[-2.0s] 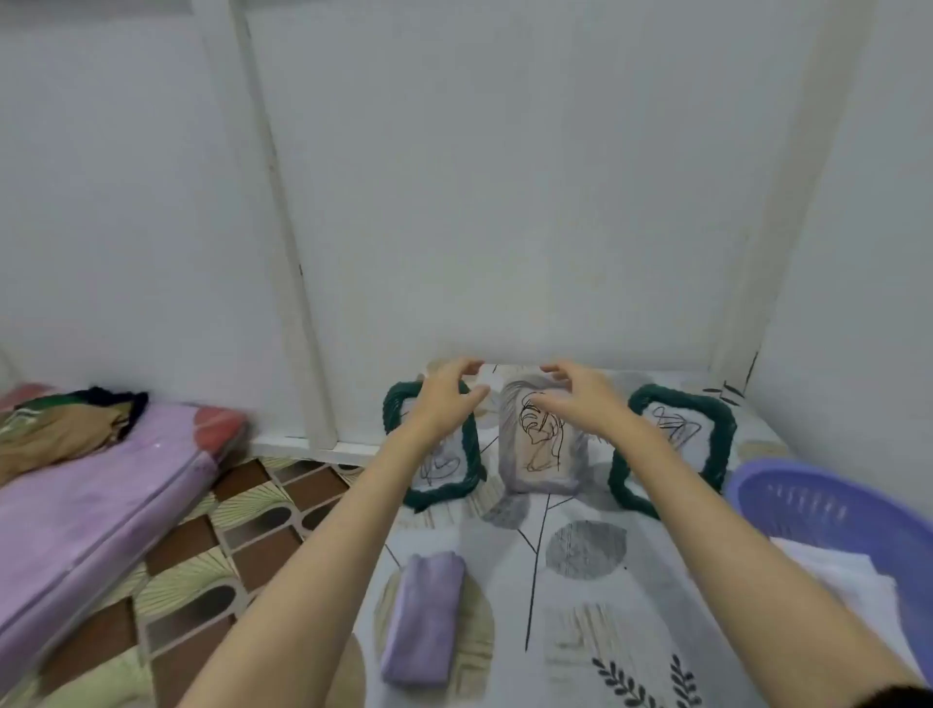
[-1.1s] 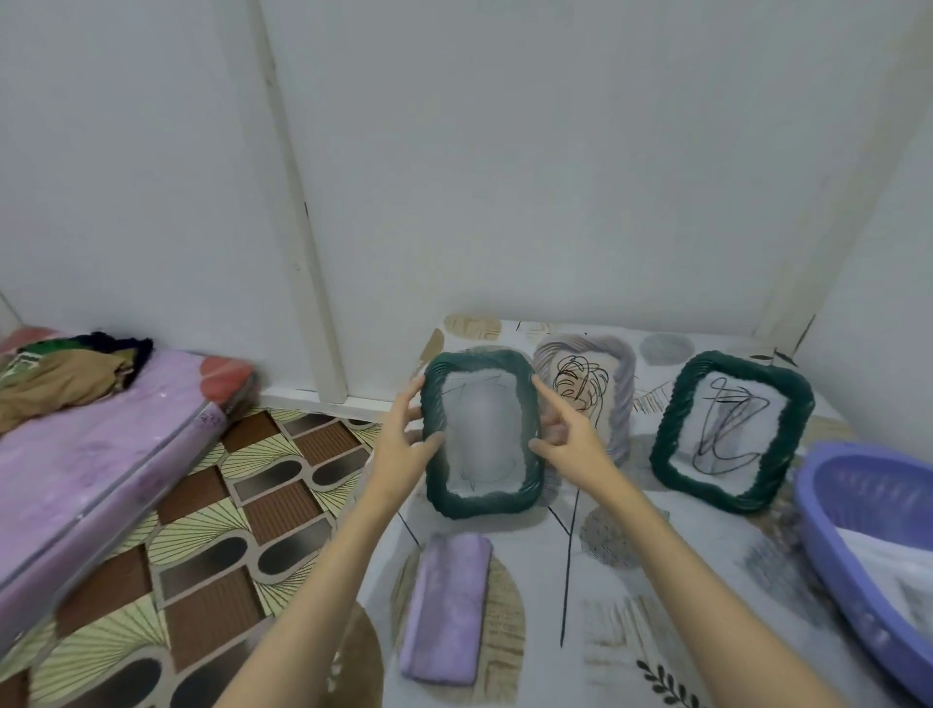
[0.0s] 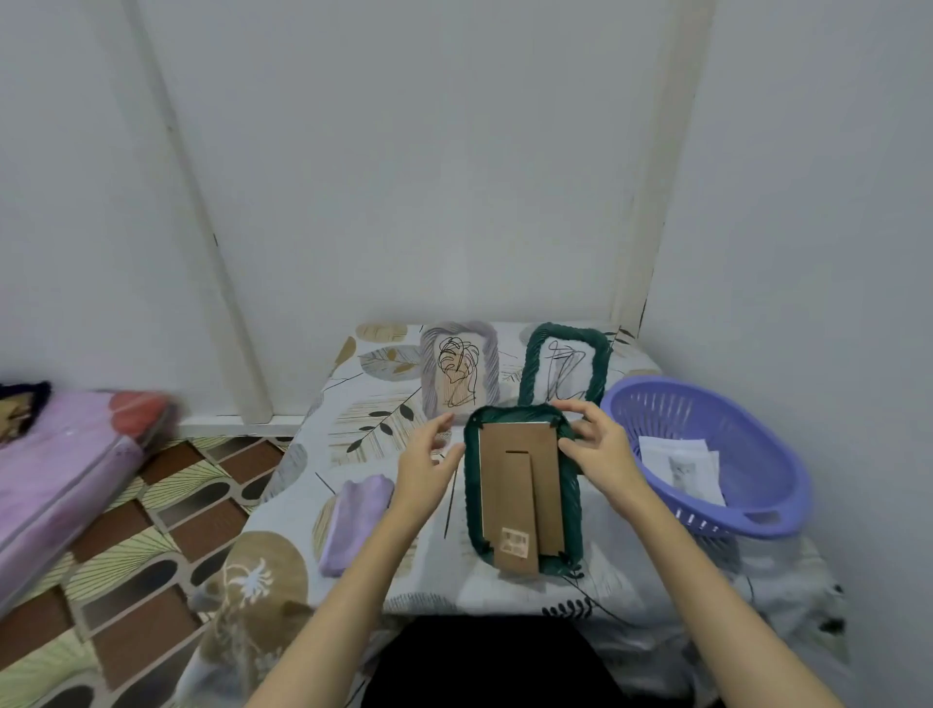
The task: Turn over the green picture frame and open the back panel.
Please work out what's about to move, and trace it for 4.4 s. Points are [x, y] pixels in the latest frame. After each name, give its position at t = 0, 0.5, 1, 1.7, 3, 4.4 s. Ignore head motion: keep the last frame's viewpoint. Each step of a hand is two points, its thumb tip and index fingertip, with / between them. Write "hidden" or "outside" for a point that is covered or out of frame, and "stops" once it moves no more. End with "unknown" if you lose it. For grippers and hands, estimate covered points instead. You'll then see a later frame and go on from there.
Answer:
green picture frame: [522, 488] [495, 491] [485, 496] [487, 516] [491, 511] [514, 512]
brown cardboard back panel: [520, 491] [495, 493] [484, 497] [484, 512] [491, 507] [450, 491]
left hand: [460, 442]/[456, 412] [456, 430]/[460, 404] [446, 429]/[446, 425] [455, 477]/[444, 455] [474, 578]/[470, 554] [447, 530]/[429, 481]
right hand: [559, 440]/[547, 406] [528, 432]/[525, 406] [504, 430]/[505, 413] [509, 480]/[504, 453] [530, 566]/[530, 545] [544, 518]/[542, 496]

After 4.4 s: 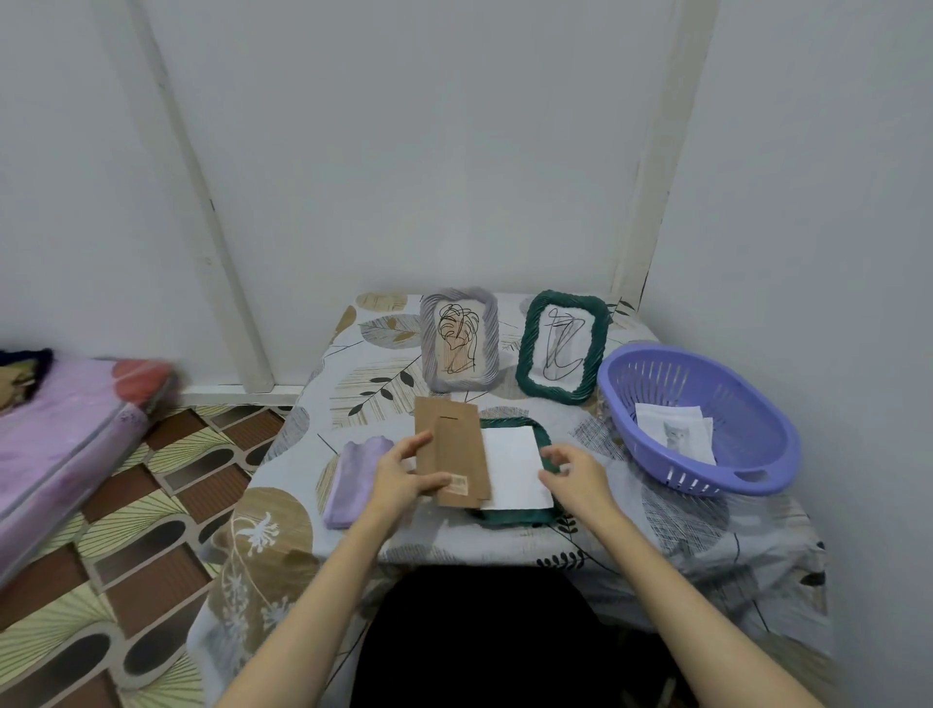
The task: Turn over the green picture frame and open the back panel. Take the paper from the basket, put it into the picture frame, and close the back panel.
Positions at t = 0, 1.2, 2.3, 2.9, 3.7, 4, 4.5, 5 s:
brown cardboard back panel: [450, 451] [421, 475] stops
white paper with line drawing: [515, 467] [517, 466] [581, 447] [609, 449] [615, 456] stops
white paper with gray picture: [676, 435] [676, 435] [676, 435] [677, 436] [677, 437] [672, 438] [637, 386] [534, 391]
purple plastic basket: [697, 418] [697, 418] [715, 407] [729, 405] [698, 419] stops
left hand: [448, 487]/[431, 441] [494, 506]/[478, 463] [578, 456]/[565, 432] [594, 470]/[586, 442] [617, 414]/[602, 387] [644, 434]/[625, 399] [618, 370]/[621, 370] [514, 417]/[513, 373]
right hand: [542, 477]/[540, 457] [542, 477]/[551, 480] [664, 419]/[659, 400] [684, 401]/[681, 383] [686, 428]/[697, 421] [701, 467]/[717, 445] [661, 392]/[647, 410] [544, 414]/[557, 381]

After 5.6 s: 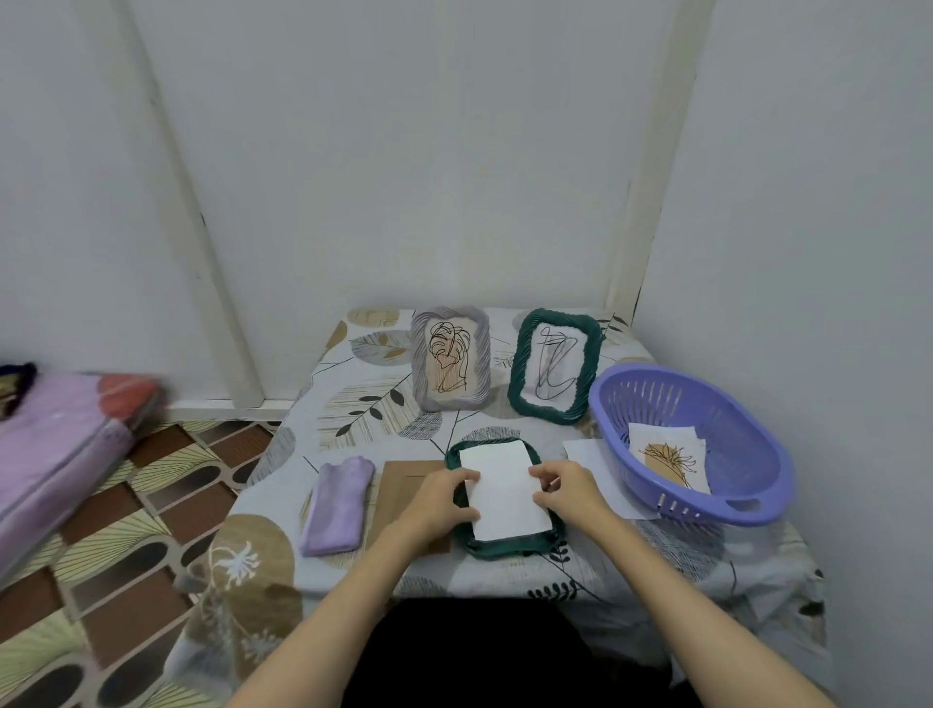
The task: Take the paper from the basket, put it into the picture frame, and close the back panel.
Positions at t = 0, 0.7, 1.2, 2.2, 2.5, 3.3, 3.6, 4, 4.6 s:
left hand: [477, 514]/[477, 474] [471, 528]/[464, 488] [472, 533]/[462, 485] [465, 531]/[463, 486] [470, 529]/[461, 484] [458, 524]/[460, 492] stops
right hand: [540, 498]/[532, 472] [528, 522]/[528, 485] [524, 521]/[535, 500] [533, 523]/[533, 494] [548, 524]/[540, 520] [520, 516]/[531, 516] [528, 520]/[537, 508] [528, 519]/[527, 492] [524, 519]/[528, 499]

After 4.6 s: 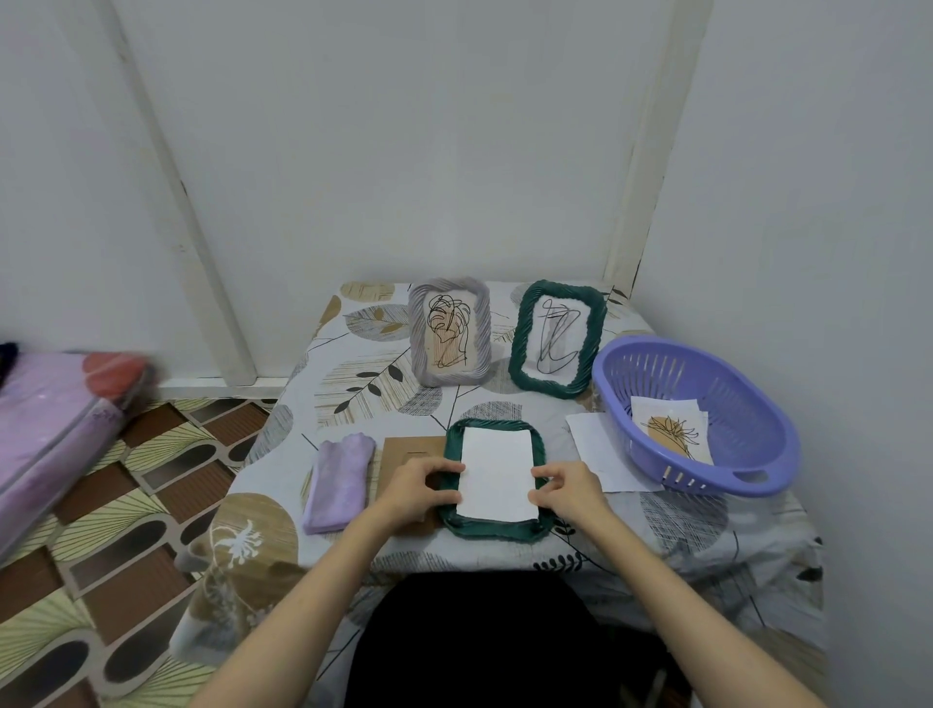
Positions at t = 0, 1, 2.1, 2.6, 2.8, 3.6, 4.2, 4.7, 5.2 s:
white paper with gray picture: [497, 473] [494, 439] [497, 460] [497, 461] [500, 465] [500, 466] [499, 471] stops
left hand: [458, 499]/[462, 469] [454, 466]/[456, 433] [463, 482]/[464, 439] [467, 489]/[467, 456] [469, 492]/[471, 460] [466, 505]/[473, 463] [469, 500]/[468, 470] [472, 495]/[466, 461] [474, 492]/[463, 449]
right hand: [529, 494]/[531, 473] [528, 472]/[535, 445] [528, 473]/[532, 432] [527, 483]/[525, 460] [531, 487]/[528, 465] [534, 496]/[535, 477] [533, 497]/[525, 469] [522, 487]/[526, 468] [522, 478]/[526, 451]

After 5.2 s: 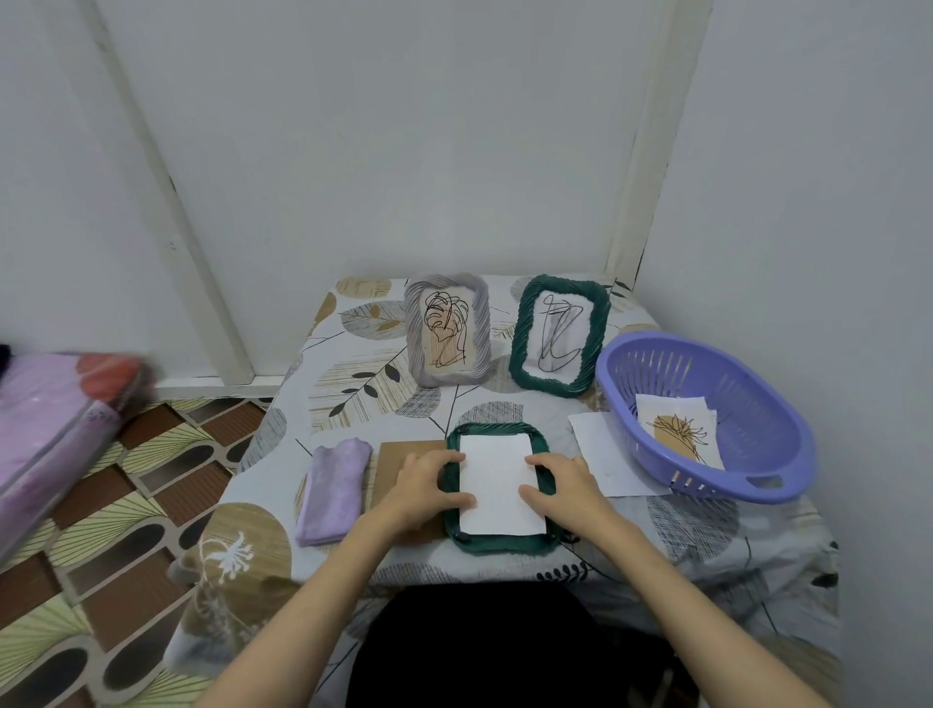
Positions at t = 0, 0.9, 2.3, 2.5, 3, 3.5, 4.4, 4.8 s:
brown cardboard back panel: [402, 482] [402, 482] [402, 482] [402, 482] [402, 482] [415, 488] [418, 470] [475, 432]
white paper with gray picture: [500, 483] [503, 481] [501, 485] [501, 485] [502, 485] [520, 490] stops
left hand: [474, 498]/[462, 453] [475, 501]/[469, 460] [477, 524]/[468, 460] [471, 517]/[468, 458] [473, 515]/[467, 457] [450, 472]/[401, 458] [431, 464]/[398, 453] [488, 419]/[456, 403]
right hand: [523, 484]/[527, 455] [552, 482]/[535, 458] [525, 491]/[523, 463] [523, 508]/[518, 472] [527, 509]/[521, 471] [565, 490]/[556, 469] [580, 490]/[568, 458] [544, 438]/[549, 414]

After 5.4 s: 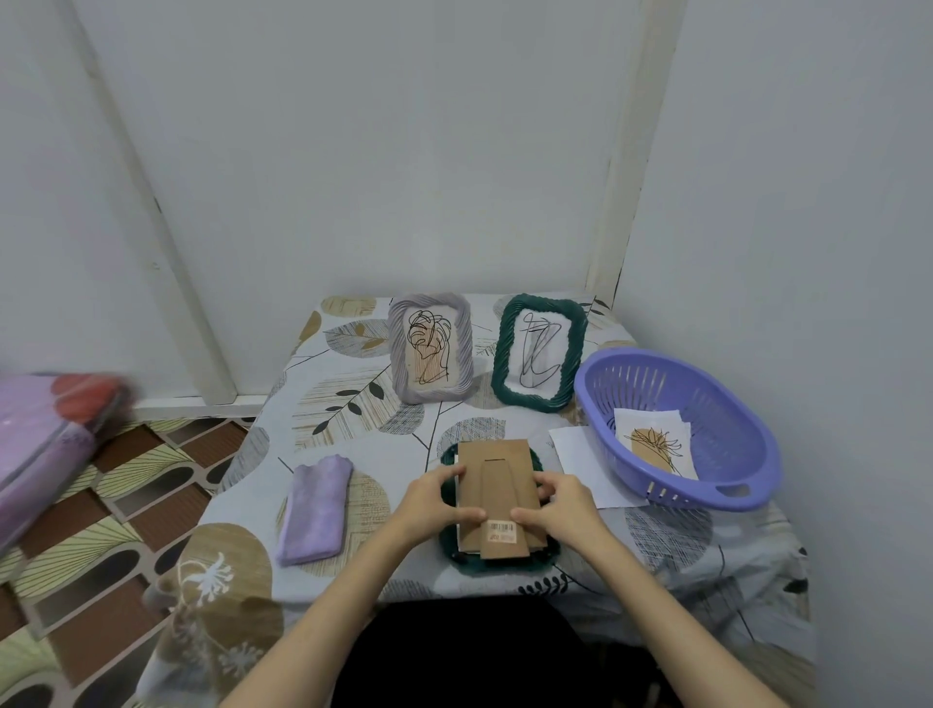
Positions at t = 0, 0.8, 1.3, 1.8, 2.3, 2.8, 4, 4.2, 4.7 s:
left hand: [486, 516]/[462, 464] [472, 530]/[456, 464] [473, 529]/[457, 475] [471, 508]/[459, 472] [469, 509]/[457, 468] [467, 512]/[457, 471] [458, 473]/[453, 470] [456, 476]/[449, 454] [456, 476]/[455, 446]
right hand: [511, 510]/[523, 475] [527, 534]/[525, 469] [531, 533]/[539, 509] [526, 486]/[530, 461] [518, 493]/[528, 473] [515, 490]/[519, 468] [514, 466]/[516, 470] [513, 473]/[518, 460] [517, 470]/[505, 448]

